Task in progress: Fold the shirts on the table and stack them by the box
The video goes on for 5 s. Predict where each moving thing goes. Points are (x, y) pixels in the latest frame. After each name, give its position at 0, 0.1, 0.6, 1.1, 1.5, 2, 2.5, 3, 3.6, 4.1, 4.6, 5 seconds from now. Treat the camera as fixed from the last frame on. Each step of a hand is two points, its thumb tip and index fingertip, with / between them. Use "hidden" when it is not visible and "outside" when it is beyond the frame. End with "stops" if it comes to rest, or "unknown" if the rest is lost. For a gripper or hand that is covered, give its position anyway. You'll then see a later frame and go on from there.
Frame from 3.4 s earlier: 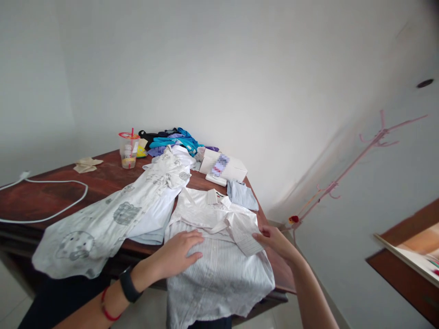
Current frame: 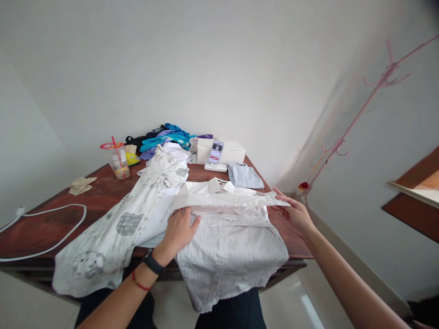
left hand: (200, 218)/(194, 210) (201, 214)/(196, 207) (179, 186)/(185, 181) (177, 195)/(182, 188) (175, 191)/(183, 187) (176, 198)/(182, 192) (172, 214)/(174, 209) (176, 232)/(182, 223) (199, 196)/(197, 188) (220, 219)/(216, 188) (166, 212)/(166, 188) (172, 222)/(189, 209)
right hand: (276, 201)/(276, 198) (279, 198)/(278, 195) (274, 189)/(276, 190) (262, 196)/(266, 194) (263, 203)/(264, 196) (260, 202)/(260, 197) (261, 203)/(258, 202) (264, 199)/(261, 197) (286, 165)/(284, 162) (266, 143)/(266, 139) (255, 123)/(254, 118) (263, 199)/(260, 197)

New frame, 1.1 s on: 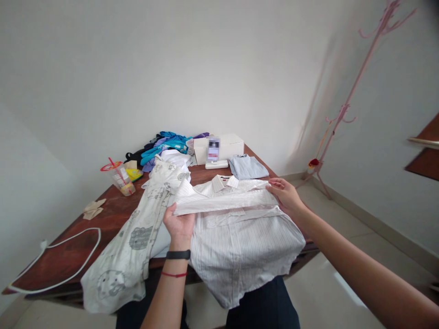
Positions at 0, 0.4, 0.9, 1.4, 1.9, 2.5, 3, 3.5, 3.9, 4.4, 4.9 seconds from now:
white striped long-sleeve shirt: (237, 232) (238, 232) (237, 232) (238, 234) (238, 233) (236, 232) (234, 234) (228, 238) (235, 232) stops
left hand: (179, 202)/(183, 194) (177, 199)/(184, 193) (180, 204)/(185, 198) (179, 221)/(180, 216) (182, 240)/(187, 229) (203, 198)/(201, 190) (226, 218)/(218, 186) (173, 221)/(168, 197) (181, 229)/(196, 213) (187, 231)/(189, 212) (217, 221)/(217, 206)
right hand: (266, 186)/(270, 182) (269, 192)/(269, 184) (266, 192)/(266, 186) (268, 192)/(265, 191) (270, 187)/(267, 186) (283, 149)/(281, 146) (256, 131)/(255, 127) (238, 113)/(238, 108) (269, 188)/(266, 186) (269, 194)/(266, 191) unknown

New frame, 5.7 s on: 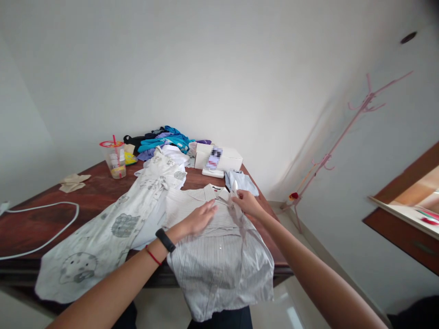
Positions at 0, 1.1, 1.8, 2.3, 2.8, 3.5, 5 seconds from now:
white striped long-sleeve shirt: (219, 244) (209, 247) (208, 243) (207, 243) (207, 241) (229, 234) (224, 222)
left hand: (218, 209)/(218, 204) (222, 207)/(222, 207) (222, 201)/(220, 199) (219, 208)/(216, 191) (225, 186)/(223, 180) (229, 197)/(225, 193) (183, 181)/(190, 178)
right hand: (233, 198)/(240, 201) outside (214, 271)/(209, 236) (234, 224)/(235, 216) (235, 227)/(230, 210) (245, 206)/(237, 189) (285, 224)/(282, 224)

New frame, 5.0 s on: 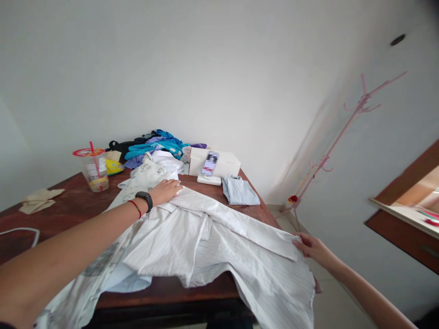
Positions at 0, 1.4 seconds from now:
white striped long-sleeve shirt: (223, 239) (231, 245)
left hand: (175, 193)/(183, 189) (156, 242)/(157, 246)
right hand: (292, 240)/(289, 238) (263, 297)/(256, 287)

